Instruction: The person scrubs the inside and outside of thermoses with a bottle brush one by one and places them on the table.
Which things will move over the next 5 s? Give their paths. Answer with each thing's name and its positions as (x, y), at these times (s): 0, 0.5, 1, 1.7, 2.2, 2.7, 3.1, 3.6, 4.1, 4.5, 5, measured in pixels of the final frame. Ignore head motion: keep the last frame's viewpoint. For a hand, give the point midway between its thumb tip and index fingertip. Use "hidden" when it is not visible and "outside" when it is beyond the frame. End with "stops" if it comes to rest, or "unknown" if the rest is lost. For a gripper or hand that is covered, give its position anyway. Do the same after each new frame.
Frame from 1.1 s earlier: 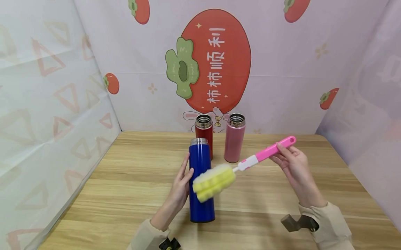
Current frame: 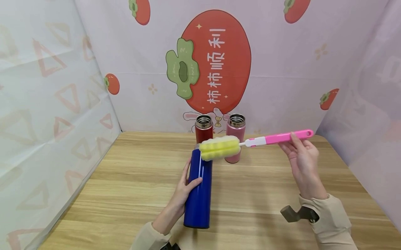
blue thermos: (199, 187) (200, 184) (201, 182) (200, 177) (200, 177) (201, 181) (202, 183) (202, 184) (203, 180) (207, 182) (205, 178)
pink-handled bottle brush with yellow sponge: (256, 142) (257, 142) (253, 146) (245, 170) (245, 174) (251, 150) (253, 142) (255, 141) (257, 141) (257, 140) (252, 157)
left hand: (194, 168) (193, 167) (192, 165) (189, 161) (190, 162) (192, 165) (193, 166) (198, 169) (196, 167) (198, 169) (195, 167)
right hand: (293, 134) (295, 135) (290, 136) (278, 147) (276, 148) (286, 136) (290, 131) (292, 128) (294, 125) (294, 125) (284, 136)

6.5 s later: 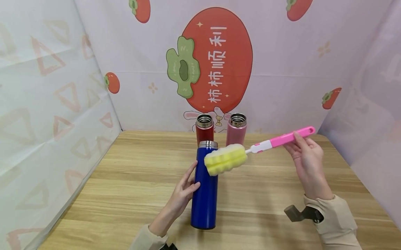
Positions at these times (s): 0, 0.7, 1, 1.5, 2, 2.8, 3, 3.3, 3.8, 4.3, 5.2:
blue thermos: (206, 185) (200, 177) (194, 168) (182, 157) (180, 156) stops
pink-handled bottle brush with yellow sponge: (260, 147) (264, 150) (265, 156) (262, 168) (257, 169) (243, 174) (248, 172) (257, 168) (253, 168) (241, 174) (250, 173)
left hand: (198, 173) (191, 166) (183, 160) (169, 152) (165, 150) stops
right hand: (297, 134) (302, 136) (303, 141) (296, 149) (290, 152) (277, 156) (283, 155) (291, 154) (286, 155) (271, 157) (285, 158)

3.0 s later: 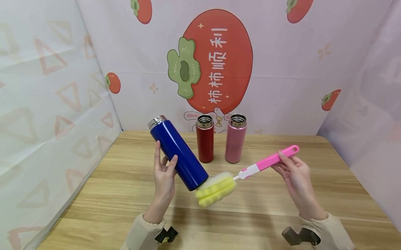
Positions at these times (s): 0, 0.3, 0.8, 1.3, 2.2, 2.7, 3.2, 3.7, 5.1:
blue thermos: (179, 153) (177, 155) (178, 155) (180, 153) (179, 154) (177, 156) (175, 154) (161, 147) (155, 146)
pink-handled bottle brush with yellow sponge: (247, 172) (256, 169) (252, 169) (241, 174) (250, 174) (255, 171) (259, 169) (275, 170) (278, 170)
left hand: (165, 149) (163, 151) (163, 151) (166, 149) (166, 151) (164, 153) (163, 152) (153, 145) (151, 144)
right hand: (282, 156) (290, 155) (285, 156) (271, 158) (284, 158) (287, 157) (293, 158) (310, 159) (312, 162)

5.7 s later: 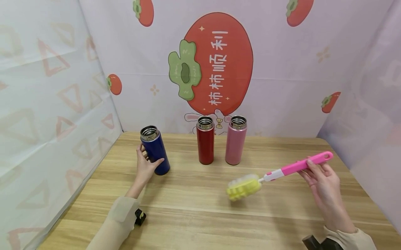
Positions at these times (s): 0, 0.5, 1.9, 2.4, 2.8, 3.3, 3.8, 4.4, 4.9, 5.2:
red thermos: (206, 141) (206, 141) (206, 141) (206, 141) (206, 141) (206, 140) (209, 149) (216, 167) (218, 180) (219, 184)
pink-handled bottle brush with yellow sponge: (279, 173) (280, 174) (279, 175) (279, 175) (279, 175) (279, 175) (280, 173) (287, 164) (295, 154) (291, 148)
left hand: (152, 151) (149, 154) (189, 149) (198, 141) (202, 139) (205, 137) (209, 144) (216, 164) (218, 178) (220, 183)
right hand: (311, 161) (312, 162) (312, 163) (312, 163) (312, 164) (311, 163) (316, 161) (326, 150) (338, 138) unknown

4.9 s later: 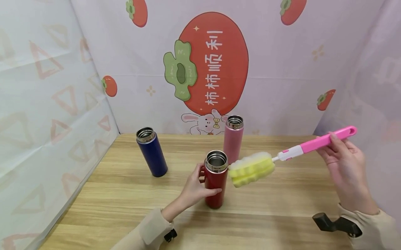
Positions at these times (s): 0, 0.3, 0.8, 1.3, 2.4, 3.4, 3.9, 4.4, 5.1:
red thermos: (216, 180) (217, 184) (217, 186) (216, 187) (216, 188) (216, 187) (216, 187) (216, 187) (212, 180)
pink-handled bottle brush with yellow sponge: (291, 152) (287, 147) (281, 137) (271, 126) (220, 121) (218, 143) (215, 167) (219, 169) (230, 169)

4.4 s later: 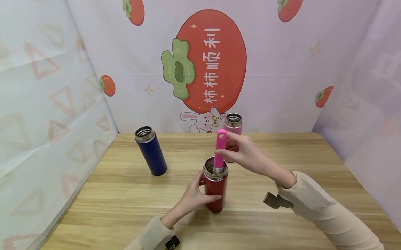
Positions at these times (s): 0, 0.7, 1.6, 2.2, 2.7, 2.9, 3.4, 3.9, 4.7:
red thermos: (215, 185) (211, 178) (195, 185) stops
pink-handled bottle brush with yellow sponge: (218, 167) (229, 167) (242, 171) (255, 170) (250, 170) (245, 171) (229, 179) (230, 178) (242, 173)
left hand: (216, 182) (210, 182) (201, 186) (196, 190) (198, 189) (199, 188) (201, 189) (203, 189) (200, 187)
right hand: (216, 148) (248, 155) (275, 159) (291, 159) (286, 158) (282, 160) (255, 172) (255, 171) (279, 164)

